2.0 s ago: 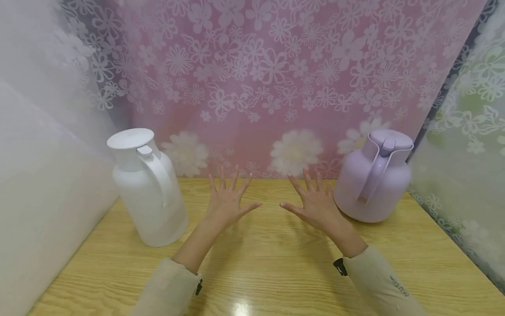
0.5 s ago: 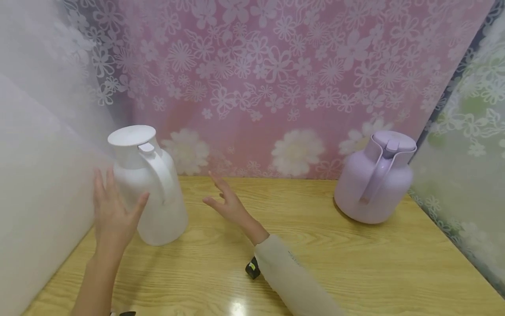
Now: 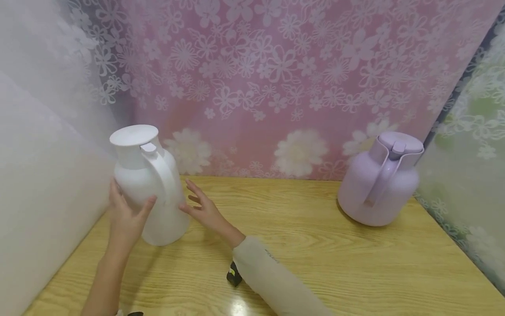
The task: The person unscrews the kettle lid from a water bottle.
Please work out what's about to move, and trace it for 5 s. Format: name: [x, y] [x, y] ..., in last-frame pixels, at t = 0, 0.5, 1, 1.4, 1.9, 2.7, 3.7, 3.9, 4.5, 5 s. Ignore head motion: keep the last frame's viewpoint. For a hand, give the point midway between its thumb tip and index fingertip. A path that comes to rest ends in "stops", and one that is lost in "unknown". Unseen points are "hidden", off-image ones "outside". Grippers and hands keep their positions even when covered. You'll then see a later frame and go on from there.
white thermos jug: [153, 190] [153, 190] [154, 190] [153, 191] [158, 188] [175, 190] [186, 198] [188, 201] [196, 206] [201, 209]
white round jug lid: [134, 136] [134, 136] [134, 136] [134, 136] [141, 133] [159, 133] [173, 138] [173, 141] [186, 146] [193, 149]
left hand: [141, 186] [143, 188] [145, 190] [146, 189] [151, 187] [165, 188] [175, 197] [176, 199] [184, 203] [187, 204]
right hand: [190, 191] [185, 190] [185, 190] [185, 190] [191, 190] [207, 193] [217, 204] [218, 207] [225, 215] [228, 220]

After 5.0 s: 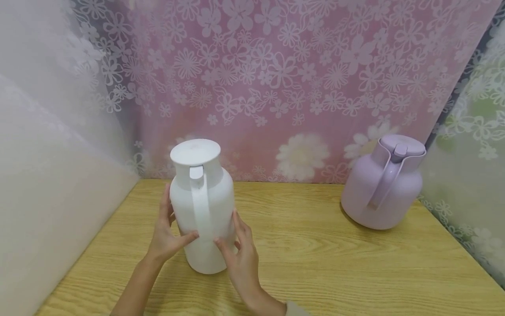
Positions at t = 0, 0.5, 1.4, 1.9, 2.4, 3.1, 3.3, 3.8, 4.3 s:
white round jug lid: [196, 154] [199, 159] [202, 164] [198, 164] stops
left hand: [190, 207] [192, 212] [191, 215] [190, 217] [188, 216] [189, 215] [186, 210] [176, 197] [179, 173]
right hand: [231, 223] [232, 229] [232, 234] [232, 234] [232, 234] [232, 234] [234, 233] [223, 228] [196, 225]

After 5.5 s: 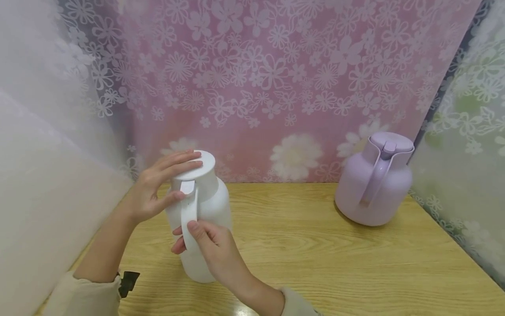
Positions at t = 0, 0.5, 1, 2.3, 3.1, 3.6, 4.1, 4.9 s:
left hand: [199, 179] [199, 177] [204, 176] [216, 173] [205, 169] [190, 173] [194, 175] [200, 171]

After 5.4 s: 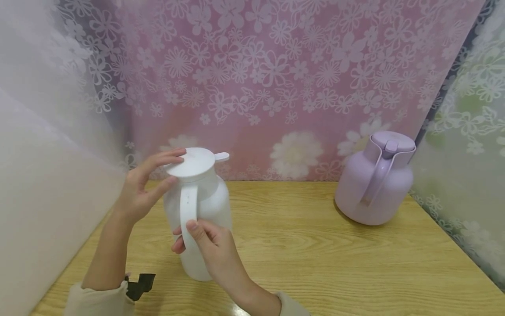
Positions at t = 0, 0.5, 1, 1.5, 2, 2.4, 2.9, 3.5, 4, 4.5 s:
left hand: [185, 169] [193, 173] [203, 171] [185, 169] [194, 173] [207, 170] [197, 170] [197, 171] [205, 169] [184, 167]

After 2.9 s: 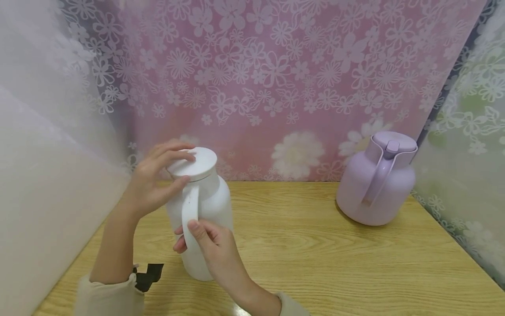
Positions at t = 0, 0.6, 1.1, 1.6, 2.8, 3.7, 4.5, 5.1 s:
left hand: [198, 170] [198, 170] [206, 169] [185, 167] [193, 168] [189, 167] [197, 172] [197, 162]

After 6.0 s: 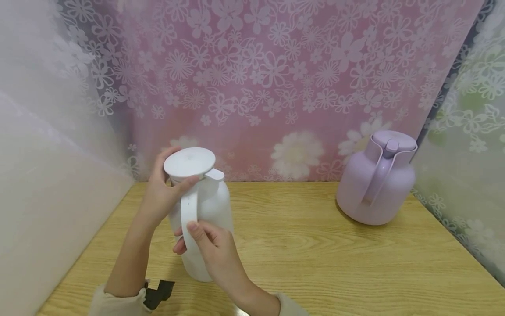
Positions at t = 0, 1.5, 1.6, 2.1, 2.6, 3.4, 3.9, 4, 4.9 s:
white round jug lid: [189, 163] [133, 161] [132, 164] [130, 186] [136, 206] [131, 212] [134, 211] [135, 211] [151, 222]
left hand: [194, 162] [137, 157] [136, 160] [135, 184] [142, 202] [135, 206] [138, 205] [139, 204] [164, 214]

